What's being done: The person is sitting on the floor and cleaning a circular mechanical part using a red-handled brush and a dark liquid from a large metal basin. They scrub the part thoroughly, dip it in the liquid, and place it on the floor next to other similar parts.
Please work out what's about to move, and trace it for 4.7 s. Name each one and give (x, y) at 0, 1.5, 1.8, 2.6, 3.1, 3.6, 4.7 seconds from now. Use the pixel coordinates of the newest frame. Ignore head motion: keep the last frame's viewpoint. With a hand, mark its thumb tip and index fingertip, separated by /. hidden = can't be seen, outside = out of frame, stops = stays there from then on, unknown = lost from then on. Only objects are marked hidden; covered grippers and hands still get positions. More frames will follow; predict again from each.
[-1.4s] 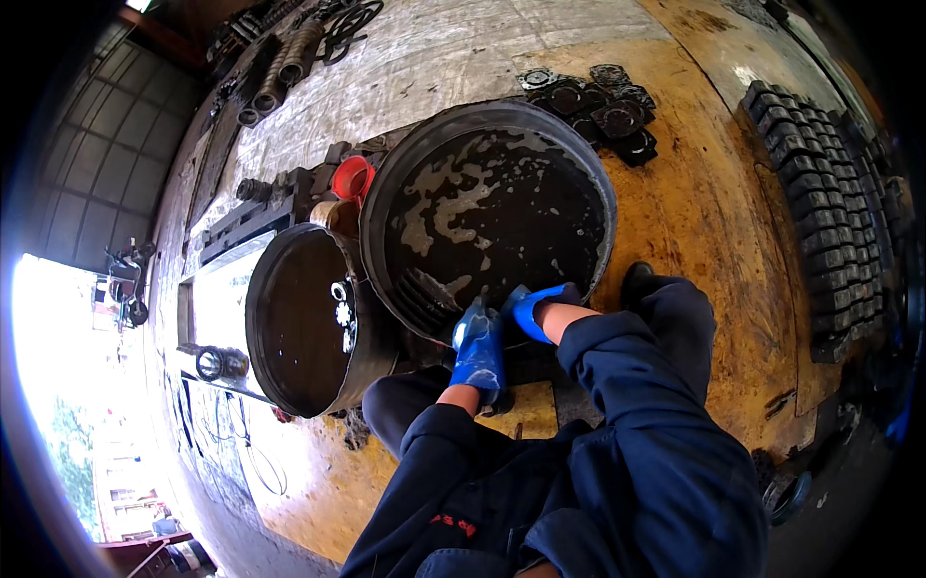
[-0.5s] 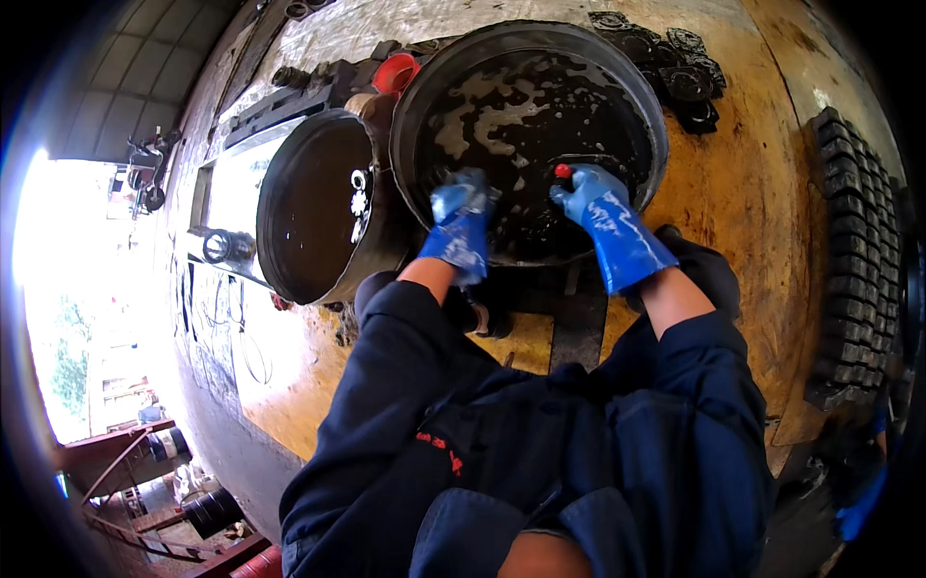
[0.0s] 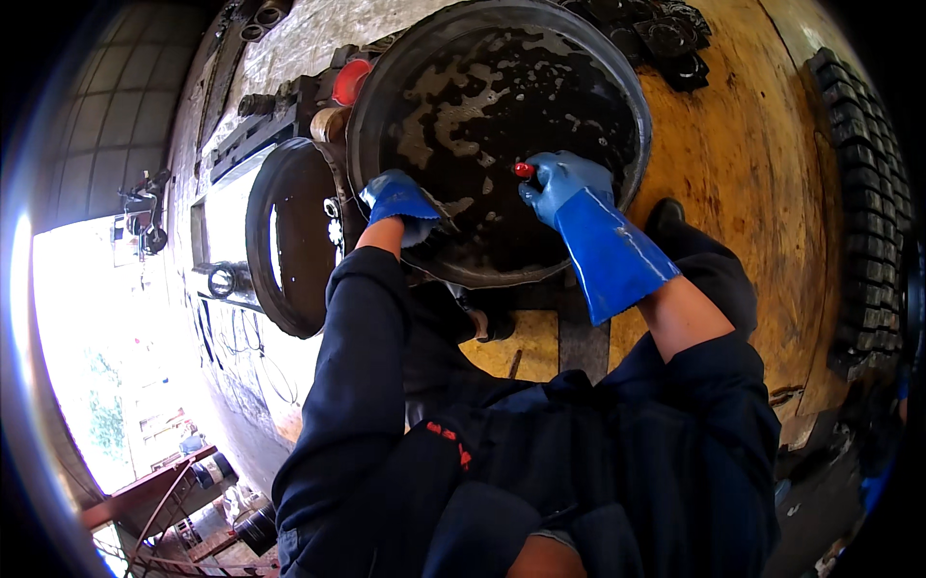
red-handled brush: (527, 172) (497, 149) (543, 143) (530, 166) (526, 207) (515, 165) (538, 192)
round metal housing with square flange: (441, 214) (461, 200) (476, 194) (492, 198) (483, 216) (483, 205) (488, 208)
left hand: (422, 215)/(409, 197) (440, 210)/(444, 198) (446, 221)/(453, 213) (462, 236)/(466, 231) (467, 223)/(470, 217) (466, 227)/(463, 222) (474, 208)/(480, 201)
right hand: (526, 187)/(532, 170) (471, 164)/(475, 157) (514, 143)/(519, 148) (520, 157)/(516, 164) (511, 223)/(526, 219) (485, 173)/(496, 172) (511, 203)/(533, 202)

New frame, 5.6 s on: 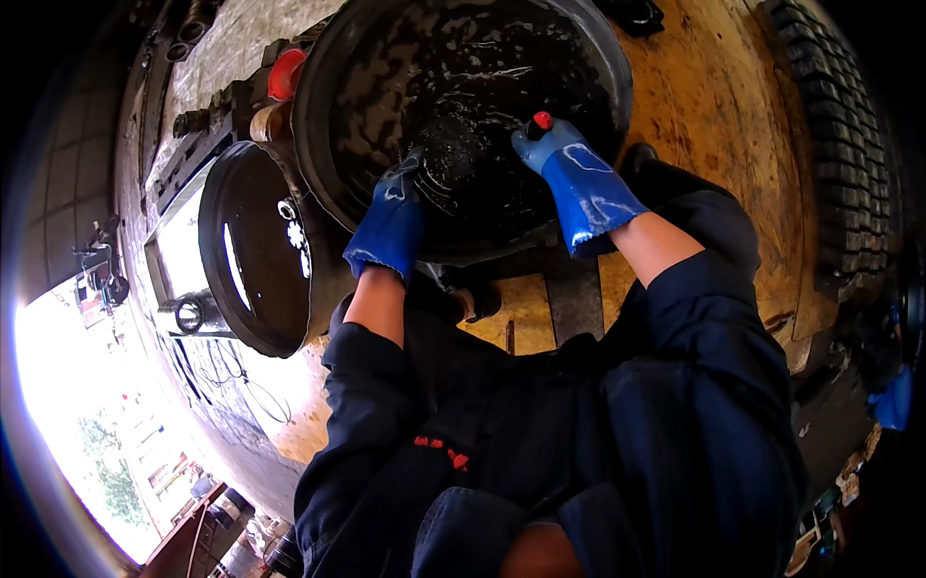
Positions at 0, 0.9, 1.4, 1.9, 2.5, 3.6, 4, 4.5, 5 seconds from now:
red-handled brush: (535, 130) (534, 113) (529, 117) (539, 117) (530, 137) (513, 173) (525, 138) (492, 133) (490, 134)
round metal housing with square flange: (446, 159) (445, 158) (428, 159) (435, 156) (462, 163) (457, 192) (452, 187) (448, 181) (450, 178)
left hand: (415, 181)/(425, 155) (424, 172)/(429, 161) (401, 175)/(406, 153) (415, 169)/(423, 148) (486, 177)/(486, 162) (449, 175)/(443, 164) (438, 189)/(433, 177) (441, 194)/(437, 182) (442, 191)/(440, 181)
right hand: (514, 137)/(524, 140) (509, 115)/(513, 108) (492, 125)/(502, 124) (518, 124)/(534, 126) (507, 151)/(526, 144) (498, 200)/(510, 190) (506, 158)/(516, 158) (468, 145)/(481, 143) (463, 155)/(469, 157)

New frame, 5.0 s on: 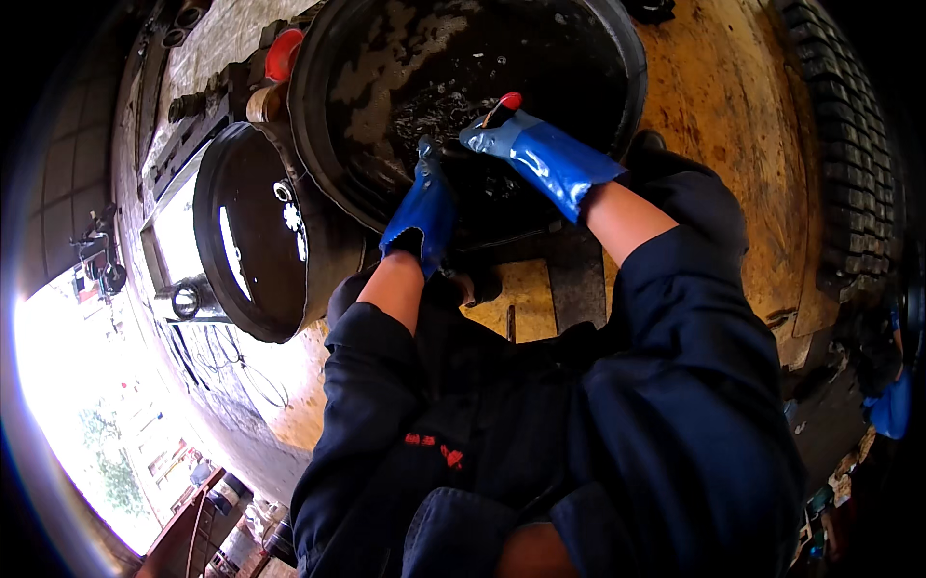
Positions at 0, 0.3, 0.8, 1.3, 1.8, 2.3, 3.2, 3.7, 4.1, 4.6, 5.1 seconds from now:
red-handled brush: (493, 116) (505, 161) (529, 119) (501, 118) (522, 107) (493, 126) (505, 125) (508, 104) (497, 122) (517, 83) (488, 116)
round metal housing with square flange: (451, 160) (452, 162) (468, 168) (457, 142) (446, 148) (447, 142) (446, 140) (449, 143) (447, 143) (452, 138) (445, 147)
left hand: (443, 174)/(440, 163) (438, 175)/(436, 164) (457, 162)/(453, 156) (427, 158)/(426, 142) (422, 151)/(422, 143) (417, 153)/(423, 134) (423, 144)/(422, 135) (417, 151)/(419, 138) (417, 142)/(420, 141) (422, 142)/(426, 137) (408, 155)/(413, 133)
right hand: (464, 136)/(471, 139) (487, 187)/(487, 188) (509, 147)/(523, 145) (481, 149)/(487, 140) (501, 118)/(517, 120) (484, 144)/(500, 137) (487, 143)/(502, 130) (476, 118)/(487, 122) (485, 133)/(507, 116) (490, 96)/(503, 98) (467, 131)/(468, 120)

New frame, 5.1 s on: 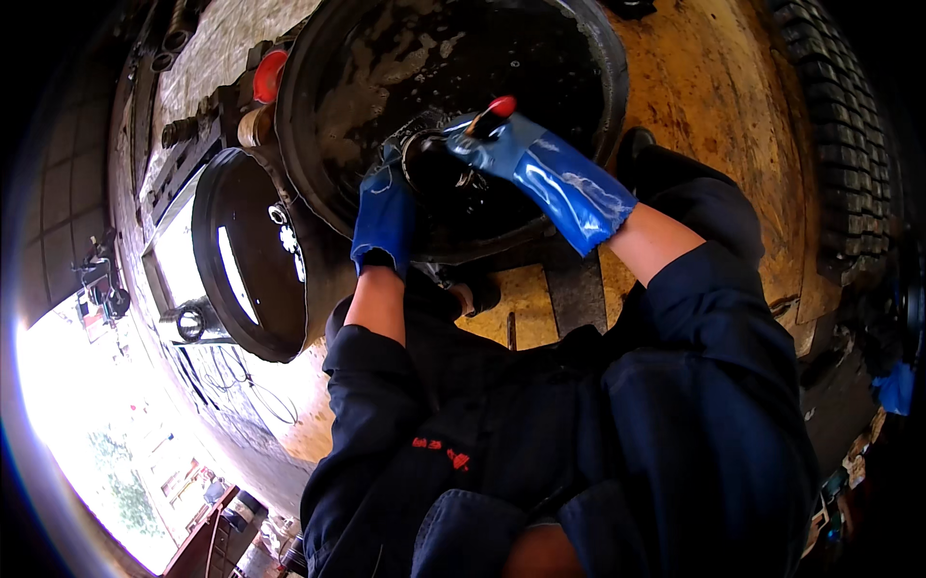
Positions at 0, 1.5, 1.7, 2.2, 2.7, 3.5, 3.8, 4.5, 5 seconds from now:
red-handled brush: (476, 126) (522, 124) (558, 166) (558, 166) hidden hidden hidden hidden hidden
round metal housing with square flange: (435, 159) (428, 157) (430, 162) (428, 179) (469, 203) (457, 206) stops
small metal scraper: hidden hidden hidden (540, 156) (500, 166) (472, 173) stops
left hand: (399, 170)/(404, 147) (396, 171)/(387, 157) (404, 154)/(406, 146) (394, 132)/(433, 142) (474, 193)/(469, 187) (463, 199)/(465, 189) stops
right hand: (456, 142)/(457, 131) (533, 126)/(529, 94) (498, 155)/(473, 135) (513, 150)/(548, 131) (498, 180)/(515, 176) (480, 198)/(492, 195) stops

